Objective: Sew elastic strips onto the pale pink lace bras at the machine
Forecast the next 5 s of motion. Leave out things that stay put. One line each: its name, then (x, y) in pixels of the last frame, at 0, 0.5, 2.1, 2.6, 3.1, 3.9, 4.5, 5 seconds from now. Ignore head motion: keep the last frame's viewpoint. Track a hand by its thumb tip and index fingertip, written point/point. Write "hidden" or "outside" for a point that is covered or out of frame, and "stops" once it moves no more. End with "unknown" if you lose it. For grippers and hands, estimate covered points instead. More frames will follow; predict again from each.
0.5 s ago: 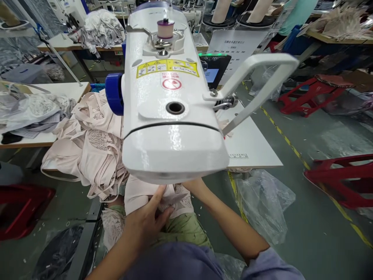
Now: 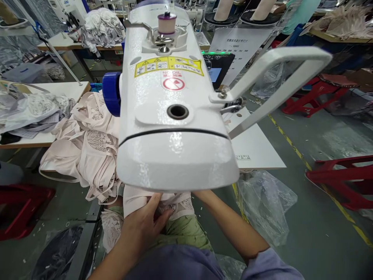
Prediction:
pale pink lace bra: (159, 202) (163, 203) (166, 212) (193, 222) (188, 200) (126, 254) (199, 240) (193, 220)
left hand: (167, 209)/(162, 190) (159, 208)/(156, 185) (186, 243)/(177, 214) unknown

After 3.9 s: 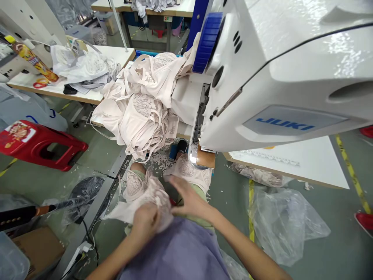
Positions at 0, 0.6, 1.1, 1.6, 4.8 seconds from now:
pale pink lace bra: (149, 201) (223, 210) (222, 193) (216, 203) (212, 175)
pale pink elastic strip: hidden hidden (272, 108) (221, 187) hidden
left hand: (157, 205)/(154, 216) (216, 177)/(211, 183) (209, 182)/(209, 176) (225, 187)/(226, 200) (198, 159)/(201, 156)
right hand: (176, 208)/(174, 185) (251, 164)/(247, 164) (275, 123)/(261, 123) (242, 185)/(230, 184) (215, 134)/(215, 137)

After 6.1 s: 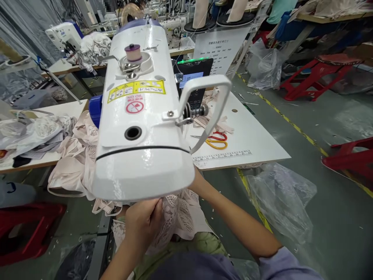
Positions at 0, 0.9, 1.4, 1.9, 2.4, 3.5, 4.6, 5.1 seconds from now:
pale pink lace bra: (176, 216) (175, 221) (169, 210) (169, 206) (169, 207) (174, 212) (176, 235) (176, 235)
pale pink elastic strip: hidden hidden hidden (158, 186) (159, 185) (201, 193) (172, 228) (173, 226)
left hand: (158, 201)/(163, 194) (157, 200)/(161, 190) (149, 197)/(148, 194) (155, 193)/(152, 193) (154, 192)/(148, 194) (142, 207)/(139, 207) (166, 228)/(169, 233) (170, 228)/(172, 235)

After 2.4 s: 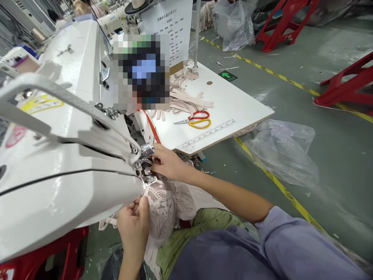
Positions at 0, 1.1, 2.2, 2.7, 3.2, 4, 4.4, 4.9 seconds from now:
pale pink lace bra: (168, 204) (177, 206) (183, 227) (182, 227) (178, 241) (186, 235) (178, 231) (181, 222)
pale pink elastic strip: (147, 188) (197, 179) (171, 225) (171, 223) (168, 228) (167, 226) (165, 226) (164, 214)
left hand: (144, 197)/(141, 199) (145, 212)/(144, 211) (165, 227)/(170, 231) (168, 226)/(173, 231) (164, 232)/(170, 234) (166, 227)/(168, 230) (162, 221)/(167, 223) (160, 224)/(165, 222)

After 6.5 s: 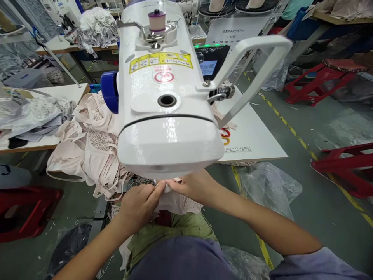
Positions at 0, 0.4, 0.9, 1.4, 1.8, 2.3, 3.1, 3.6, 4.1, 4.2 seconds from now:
pale pink lace bra: (176, 201) (170, 200) (178, 196) (182, 195) (185, 194) (181, 193) (149, 235) (154, 225) (154, 228) (154, 228)
pale pink elastic strip: (166, 185) (165, 185) hidden hidden hidden hidden (147, 206) (155, 205) (150, 205) (150, 205)
left hand: (153, 192)/(163, 184) (148, 188)/(164, 183) (159, 192)/(167, 183) (161, 188)/(166, 182) (159, 189)/(165, 181) (157, 188)/(161, 184) (138, 214)/(141, 225) (144, 207)/(148, 209) (146, 209)/(151, 214) (147, 208)/(152, 213)
right hand: (171, 180)/(175, 185) (174, 183)/(167, 180) (178, 179)/(169, 171) (173, 169)/(163, 166) (176, 171)/(166, 164) (174, 173)/(166, 163) (146, 239)/(142, 218) (148, 214)/(149, 214) (154, 210)/(149, 200) (154, 209)/(150, 201)

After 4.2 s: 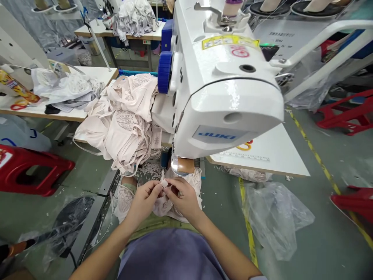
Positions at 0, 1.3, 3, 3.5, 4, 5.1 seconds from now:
red and yellow scissors: (244, 145) (200, 211) (203, 203) (234, 139) (259, 137) (259, 137)
pale pink lace bra: (165, 202) (178, 198) (177, 197) (171, 192) (193, 200) (202, 181)
pale pink elastic strip: (164, 183) (172, 184) (167, 178) (181, 180) (195, 182) hidden
left hand: (161, 184)/(164, 190) (170, 177)/(173, 186) (164, 177)/(166, 182) (158, 181)/(162, 182) (194, 186)/(188, 198) (179, 171)/(180, 169)
right hand: (167, 187)/(163, 180) (201, 221)/(199, 203) (198, 206)/(194, 196) (230, 145)/(228, 142) (197, 186)/(185, 180) (197, 146)/(195, 149)

